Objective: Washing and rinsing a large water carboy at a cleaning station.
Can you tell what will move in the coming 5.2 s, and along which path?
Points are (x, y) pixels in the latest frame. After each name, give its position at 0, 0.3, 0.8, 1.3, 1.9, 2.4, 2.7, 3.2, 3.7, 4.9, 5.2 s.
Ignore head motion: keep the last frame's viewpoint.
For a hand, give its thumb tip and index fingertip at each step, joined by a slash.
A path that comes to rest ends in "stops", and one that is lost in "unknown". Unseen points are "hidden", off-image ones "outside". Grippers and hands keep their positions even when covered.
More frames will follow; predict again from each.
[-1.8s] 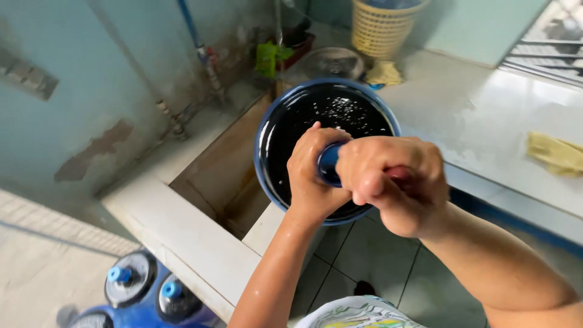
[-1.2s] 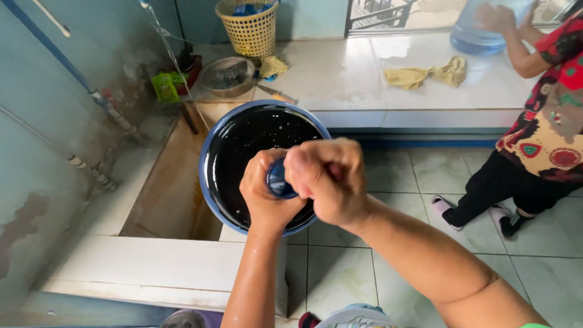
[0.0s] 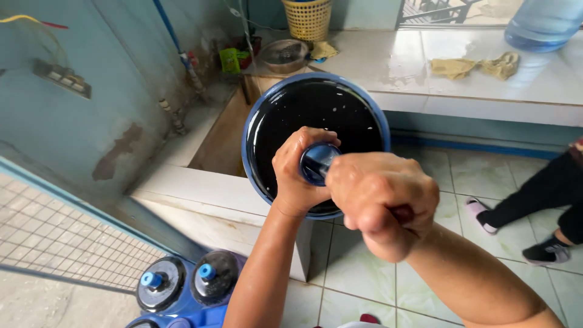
large blue water carboy with black shoulder: (315, 141) (277, 147) (277, 158) (275, 155) (271, 156) (275, 157) (263, 159) (262, 156) (264, 156) (278, 157) (267, 156)
long metal bottle brush with red handle: (324, 169) (273, 173) (271, 184) (269, 181) (270, 182) (269, 205) (255, 193) (249, 183) (256, 183) (271, 163) (250, 183)
left hand: (349, 166)/(328, 137) (312, 165)/(292, 148) (302, 181)/(285, 161) (307, 182)/(287, 163) (298, 174)/(287, 157) (283, 172)/(283, 161) (292, 180)/(278, 162) (293, 176)/(276, 158) (294, 178)/(281, 157) (298, 177)/(292, 155) (296, 174)/(281, 156)
right hand: (367, 217)/(365, 221) (388, 230)/(346, 235) (275, 149)/(291, 184) (273, 162)/(290, 192) (271, 173)/(282, 197) (239, 190)/(258, 207) (253, 200)/(272, 210) (257, 188)/(271, 197) (253, 140)/(261, 169) (246, 156)/(262, 174) (262, 177)/(270, 197)

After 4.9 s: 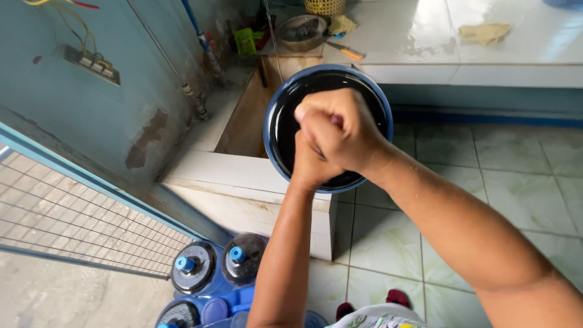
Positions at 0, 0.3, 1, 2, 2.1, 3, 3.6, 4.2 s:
large blue water carboy with black shoulder: (326, 124) (316, 123) (310, 118) (321, 123) (322, 125) (335, 130) (355, 125) (347, 125)
long metal bottle brush with red handle: (333, 123) (328, 137) (323, 135) (329, 149) (332, 153) (353, 160) (403, 171) (426, 174)
left hand: (348, 142)/(340, 121) (345, 139)/(330, 122) (340, 130)/(320, 118) (347, 154)/(335, 133) (351, 156)/(338, 136) (366, 161)/(355, 148) (406, 175)/(408, 153) (420, 189)/(439, 168)
right hand: (309, 118)/(324, 135) (346, 128)/(347, 151) (340, 125)/(339, 145) (342, 132)/(347, 157) (354, 149)/(356, 168) (360, 141)/(368, 168) (412, 187)/(409, 190) (452, 189)/(453, 195)

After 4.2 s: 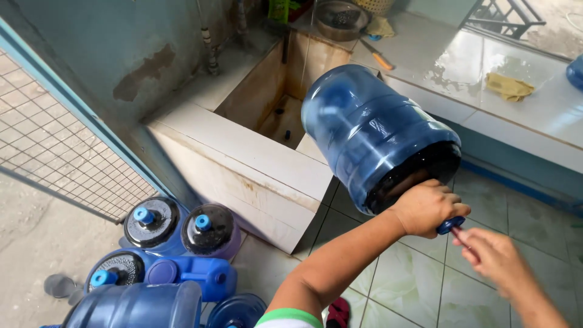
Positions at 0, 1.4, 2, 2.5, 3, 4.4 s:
large blue water carboy with black shoulder: (380, 139) (330, 150) (323, 144) (312, 159) (333, 148) (333, 148)
long metal bottle brush with red handle: (437, 214) (352, 198) (346, 181) (343, 195) (368, 231) (370, 223)
left hand: (430, 228)/(460, 214) (358, 227)/(361, 221) (379, 205)/(381, 210) (379, 217)/(377, 221) (384, 221)/(383, 224) (386, 212)/(382, 215)
right hand: (460, 238)/(456, 243) (380, 275)/(372, 270) (384, 253)/(391, 255) (385, 258)/(391, 259) (408, 298)/(413, 305) (384, 295)/(394, 297)

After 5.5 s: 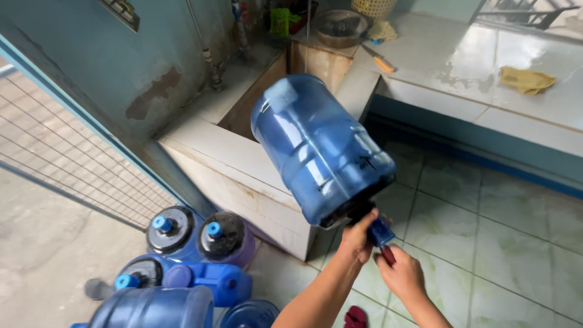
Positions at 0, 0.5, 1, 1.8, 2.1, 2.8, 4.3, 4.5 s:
large blue water carboy with black shoulder: (322, 150) (330, 150) (320, 152) (335, 152) (341, 150) (321, 145) (325, 145) (338, 146)
long metal bottle brush with red handle: (339, 182) (341, 185) (333, 184) (368, 246) (372, 236) (367, 234) (369, 248) (346, 178)
left hand: (376, 216)/(374, 214) (378, 212)/(376, 214) (372, 209)/(378, 216) (377, 221)/(377, 224) (382, 216)/(377, 215) (371, 198)/(371, 200) (374, 200)/(374, 204) (382, 206)/(382, 210)
right hand: (380, 260)/(389, 262) (374, 270)/(385, 276) (376, 263)/(387, 264) (382, 301)/(391, 306) (392, 302)/(401, 305) (397, 312)/(410, 321) (394, 299)/(391, 298) (371, 260)/(385, 264)

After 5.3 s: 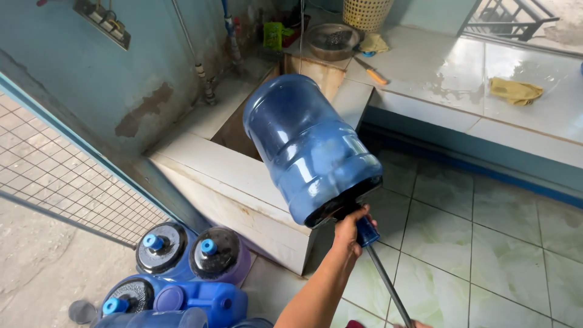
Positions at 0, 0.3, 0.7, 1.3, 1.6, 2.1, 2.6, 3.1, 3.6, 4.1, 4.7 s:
large blue water carboy with black shoulder: (312, 150) (316, 145) (305, 148) (301, 146) (301, 144) (301, 138) (305, 140) (304, 147) (300, 144) (297, 143) (306, 142)
long metal bottle brush with red handle: (371, 251) (340, 189) (373, 238) (355, 229) (347, 214) (332, 191) (330, 179) (325, 176) (322, 172) (319, 175) (348, 213)
left hand: (367, 206)/(366, 209) (368, 206)/(368, 208) (362, 198)/(362, 202) (345, 192)/(351, 197) (354, 196)/(352, 201) (362, 205)/(358, 210) (366, 207)/(367, 211) (362, 204)/(357, 204) (356, 207)/(355, 205) stops
right hand: (389, 302)/(396, 307) (370, 270)/(376, 278) (415, 296)/(430, 307) (382, 302)/(397, 320) (371, 282)/(386, 296) (377, 265)/(392, 274) (370, 262)/(379, 267) (362, 262)/(374, 269) (362, 255)/(374, 262) (363, 255)/(369, 256) (381, 286)/(390, 290)

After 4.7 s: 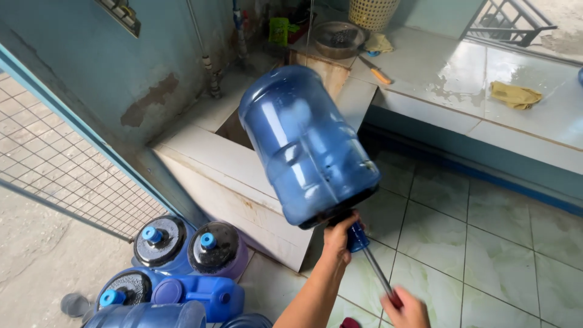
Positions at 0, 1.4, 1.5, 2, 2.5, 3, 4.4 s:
large blue water carboy with black shoulder: (309, 147) (308, 156) (316, 152) (308, 158) (290, 151) (286, 149) (299, 152)
long metal bottle brush with red handle: (348, 219) (323, 186) (337, 201) (346, 220) (353, 230) (345, 227) (338, 220)
left hand: (358, 216)/(356, 215) (366, 216)/(363, 223) (368, 219)/(365, 226) (360, 223)/(360, 226) (352, 205)/(353, 209) (338, 201)/(339, 205) (355, 217)/(353, 220)
right hand: (380, 293)/(389, 297) (366, 263)/(378, 270) (370, 276)/(379, 277) (376, 295)/(378, 299) (383, 300)/(391, 312) (381, 289)/(393, 301) (380, 279)/(392, 288)

